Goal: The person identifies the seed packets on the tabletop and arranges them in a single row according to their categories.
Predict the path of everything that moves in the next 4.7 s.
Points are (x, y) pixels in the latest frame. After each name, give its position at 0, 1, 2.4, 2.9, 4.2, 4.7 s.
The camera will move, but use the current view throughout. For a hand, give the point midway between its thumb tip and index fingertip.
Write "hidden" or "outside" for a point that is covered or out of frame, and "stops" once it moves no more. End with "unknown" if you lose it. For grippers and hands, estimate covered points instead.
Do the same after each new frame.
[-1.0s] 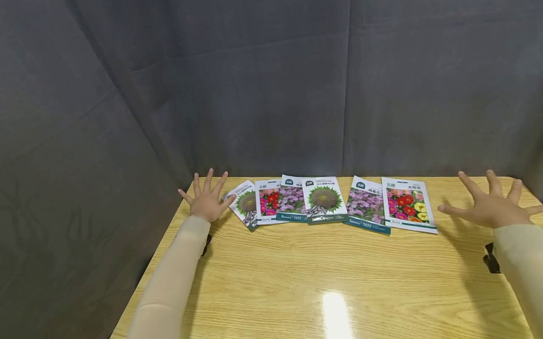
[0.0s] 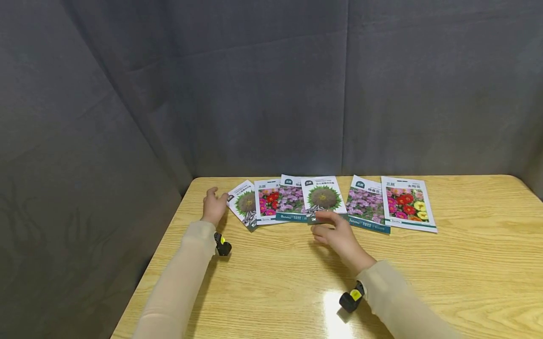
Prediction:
sunflower seed packet: (245, 204) (245, 204) (233, 219) (231, 229) (229, 261) (226, 263)
left hand: (225, 189) (230, 194) (213, 204) (216, 208) (235, 222) (230, 224)
right hand: (313, 217) (261, 225) (256, 230) (259, 233) (245, 272) (244, 273)

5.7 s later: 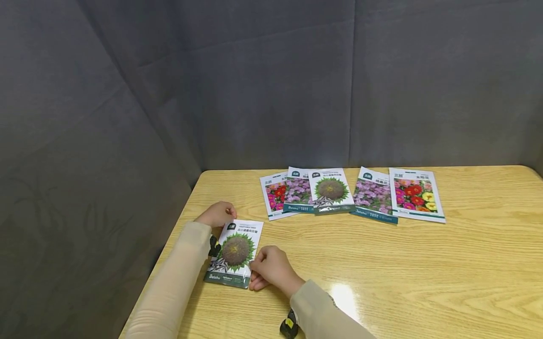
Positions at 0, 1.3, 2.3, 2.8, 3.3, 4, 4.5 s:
sunflower seed packet: (331, 191) (331, 191) (330, 190) (328, 189) (322, 201) (304, 237) (291, 250)
left hand: (238, 215) (293, 192) (311, 195) (308, 198) (300, 209) (283, 236) (271, 245)
right hand: (253, 260) (343, 197) (350, 202) (347, 202) (341, 206) (323, 236) (312, 245)

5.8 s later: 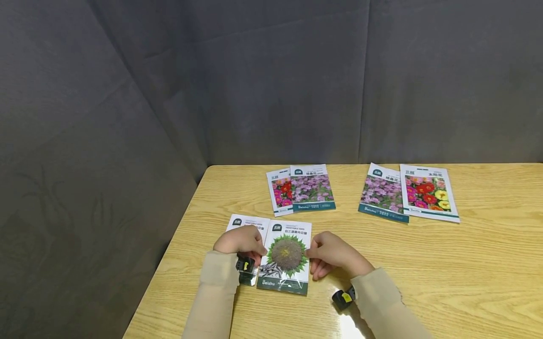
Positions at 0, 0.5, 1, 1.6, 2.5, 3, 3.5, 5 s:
left hand: (266, 251) (266, 250) (266, 250) (270, 209) (274, 201) (273, 201) (274, 200) (279, 197)
right hand: (306, 250) (306, 250) (307, 249) (309, 238) (305, 216) (305, 212) (302, 213) (315, 209)

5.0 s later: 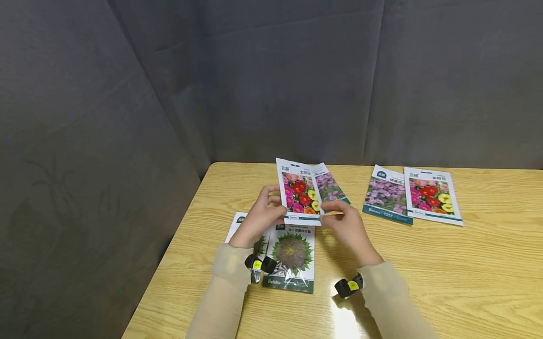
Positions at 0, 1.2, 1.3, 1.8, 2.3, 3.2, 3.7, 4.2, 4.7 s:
multicolored flower seed packet: (300, 192) (337, 239) (339, 241) (340, 255) stops
left hand: (285, 195) (312, 237) (314, 239) (314, 250) (312, 250) (309, 251) (310, 249) (320, 239) (346, 222)
right hand: (320, 208) (354, 227) (356, 229) (358, 240) (356, 241) (354, 243) (352, 242) (363, 231) (394, 210)

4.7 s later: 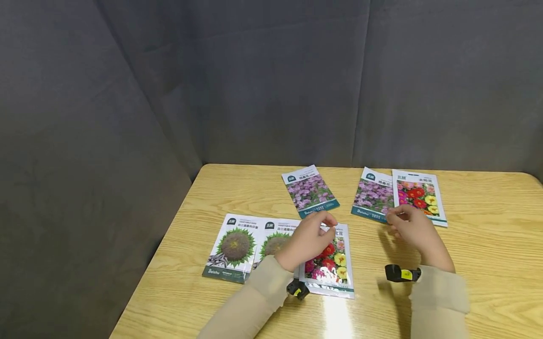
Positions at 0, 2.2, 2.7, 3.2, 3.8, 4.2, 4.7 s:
multicolored flower seed packet: (418, 197) (415, 199) (415, 197) (405, 205) (395, 216) (390, 229) (385, 252)
left hand: (334, 223) (390, 205) (383, 205) (377, 210) (364, 216) (358, 225) (354, 246)

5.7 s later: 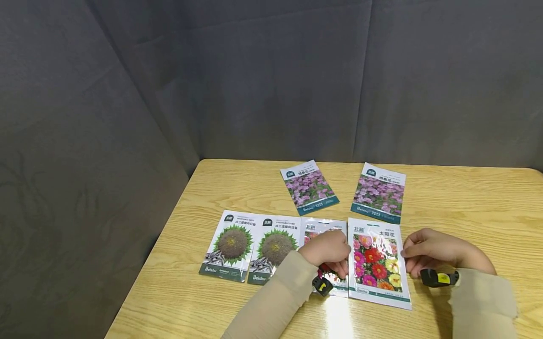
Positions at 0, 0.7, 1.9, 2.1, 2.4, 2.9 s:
left hand: (345, 250) (345, 253) (341, 241) (331, 219) (311, 196) (295, 185)
right hand: (396, 251) (395, 250) (395, 245) (398, 236) (391, 219) (367, 196)

